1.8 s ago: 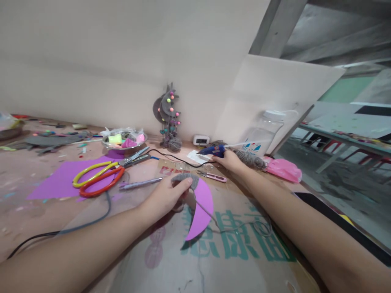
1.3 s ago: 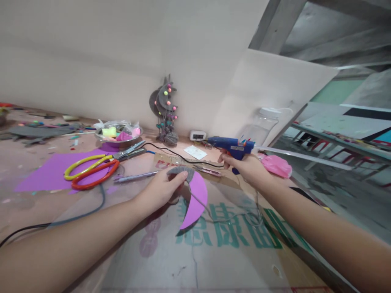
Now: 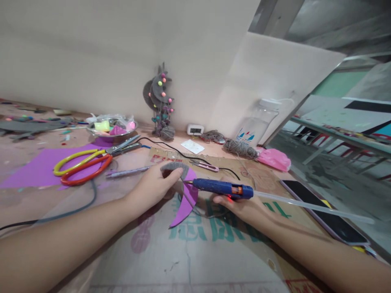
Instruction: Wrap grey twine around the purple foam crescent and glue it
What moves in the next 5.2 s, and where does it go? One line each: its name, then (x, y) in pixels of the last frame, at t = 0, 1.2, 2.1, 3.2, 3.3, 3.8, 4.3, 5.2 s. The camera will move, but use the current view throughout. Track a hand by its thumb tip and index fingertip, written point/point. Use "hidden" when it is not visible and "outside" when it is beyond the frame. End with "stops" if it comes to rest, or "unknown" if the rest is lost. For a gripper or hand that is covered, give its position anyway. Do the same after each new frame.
blue hot glue gun: (223, 189) (222, 188) (225, 183) (226, 177) (226, 177) (237, 152) (210, 135) (209, 140)
right hand: (213, 196)/(220, 197) (214, 195)/(220, 197) (213, 188)/(216, 189) (217, 182)/(218, 186) (218, 181)/(217, 184) (230, 156)/(226, 163) (207, 140)/(209, 141) (214, 167)/(219, 172)

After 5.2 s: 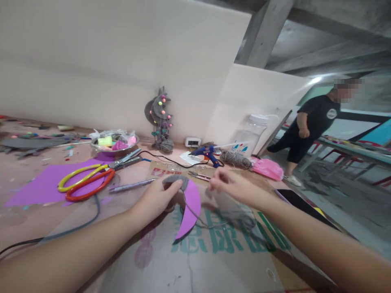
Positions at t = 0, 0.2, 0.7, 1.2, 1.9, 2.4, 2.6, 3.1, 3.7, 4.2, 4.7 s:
purple foam crescent: (192, 201) (192, 198) (192, 203) (193, 206) (196, 215) (197, 219) (197, 212) (200, 206) (204, 214) (203, 211) (203, 208)
grey twine strand: (203, 223) (199, 213) (194, 186) (202, 191) (201, 192) (201, 194) (202, 188) (202, 189) (198, 195) (200, 189) (206, 188)
left hand: (184, 181)/(180, 190) (182, 178)/(179, 186) (186, 184)/(186, 191) (185, 186)/(183, 195) (190, 195)/(185, 206) (191, 199)/(187, 210) (190, 191)/(184, 203) (190, 188)/(182, 197) (191, 192)/(185, 199) (191, 190)/(184, 197) (190, 187)/(181, 196)
right hand: (211, 179)/(216, 183) (203, 223)/(212, 211) (200, 183)/(190, 179) (207, 183)/(207, 184) (204, 185)/(203, 187) (202, 186)/(202, 187) (207, 183)/(202, 172) (201, 192)/(205, 202) (195, 196)/(195, 198) (200, 186)/(202, 202) (209, 176)/(210, 185)

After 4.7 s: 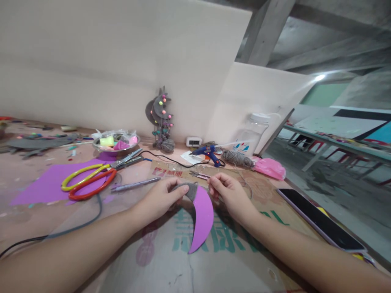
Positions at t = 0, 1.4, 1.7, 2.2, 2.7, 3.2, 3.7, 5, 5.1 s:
purple foam crescent: (203, 208) (202, 212) (202, 207) (202, 211) (205, 211) (198, 209) (197, 206) (198, 204) (196, 202)
grey twine strand: (206, 188) (202, 186) (203, 184) (199, 192) (200, 191) (199, 191) (201, 186) (224, 196) (224, 196)
left hand: (191, 186)/(182, 195) (190, 192)/(184, 199) (189, 186)/(183, 194) (190, 189)/(183, 196) (190, 188)/(182, 197) (191, 197)/(192, 201) (189, 186)/(187, 191) (189, 185)/(185, 192) (188, 184)/(184, 189)
right hand: (210, 176)/(211, 185) (203, 182)/(200, 199) (204, 181)/(207, 187) (197, 195)/(197, 199) (199, 191)/(200, 198) (198, 191)/(203, 205) (200, 189)/(204, 201) unknown

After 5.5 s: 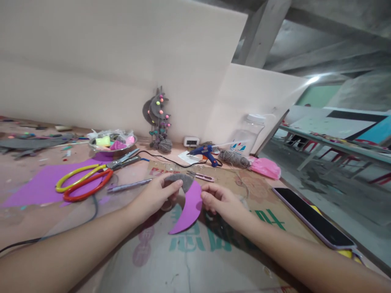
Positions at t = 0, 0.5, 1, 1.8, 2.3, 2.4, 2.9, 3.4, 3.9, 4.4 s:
purple foam crescent: (193, 198) (201, 190) (199, 184) (195, 180) (195, 181) (194, 181) (194, 181) (189, 178) stops
blue hot glue gun: (203, 151) (203, 151) (203, 151) (203, 151) (203, 151) (204, 151) (210, 148) (225, 179) (215, 196) (213, 198)
grey twine strand: (203, 191) (205, 198) (201, 198) (214, 178) (180, 205) stops
left hand: (185, 180)/(180, 186) (186, 182)/(181, 197) (185, 183)/(178, 192) (183, 179)/(178, 187) (183, 178)/(178, 186) (183, 177)/(178, 186) (182, 177)/(177, 186) (178, 174)/(173, 183) stops
right hand: (199, 192)/(199, 198) (212, 193)/(207, 190) (206, 199)/(206, 194) (215, 174)/(219, 184) (210, 160)/(212, 155) (205, 159)/(208, 155) (207, 156)/(207, 159) (218, 183)/(216, 188) (206, 205)/(215, 204) (205, 206)/(215, 206)

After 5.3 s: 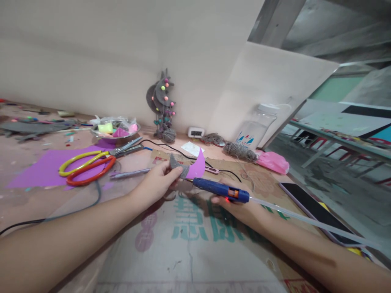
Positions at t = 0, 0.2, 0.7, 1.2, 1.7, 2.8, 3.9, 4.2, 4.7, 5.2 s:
purple foam crescent: (194, 170) (194, 170) (194, 170) (194, 170) (194, 172) (196, 171) (201, 174) (201, 174) (198, 169) (197, 170)
blue hot glue gun: (222, 190) (223, 189) (224, 187) (225, 184) (227, 181) (237, 179) (214, 134) (208, 141) stops
right hand: (211, 196)/(216, 195) (212, 194)/(216, 194) (213, 192)/(216, 190) (215, 190)/(215, 188) (216, 186)/(213, 179) (224, 183)/(224, 188) (212, 138)/(213, 140) (206, 146)/(207, 146) (215, 165)/(212, 171) (184, 198)/(180, 202)

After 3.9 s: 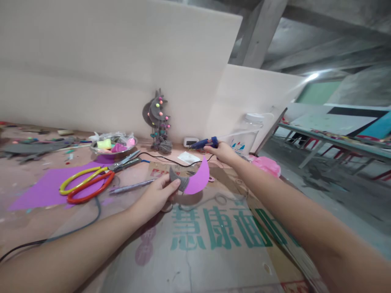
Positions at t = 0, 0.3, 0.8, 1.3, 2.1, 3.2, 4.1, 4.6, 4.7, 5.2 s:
purple foam crescent: (195, 183) (195, 183) (192, 179) (191, 180) (194, 189) (199, 196) (199, 202) (191, 181) (191, 181) (194, 183)
blue hot glue gun: (206, 144) (202, 150) stops
grey twine strand: (183, 207) (183, 207) (183, 207) (176, 201) (200, 183) (198, 177) (196, 183) (198, 168) (197, 169) (187, 181)
left hand: (182, 179)/(179, 186) (181, 180)/(178, 187) (181, 176)/(175, 185) (181, 177)/(176, 185) (184, 182)/(176, 190) (184, 184)/(181, 192) (188, 187)/(181, 197) (180, 176)/(173, 186) (180, 175)/(173, 186) (181, 175)/(177, 183)
right hand: (205, 148)/(206, 149) (200, 155)/(202, 155) (208, 174)/(207, 179) (180, 208)/(176, 212) (210, 170)/(211, 173) (208, 170)/(200, 165) (197, 181)/(199, 183) (208, 169)/(201, 168) (206, 171)/(203, 180) (197, 184)/(197, 187)

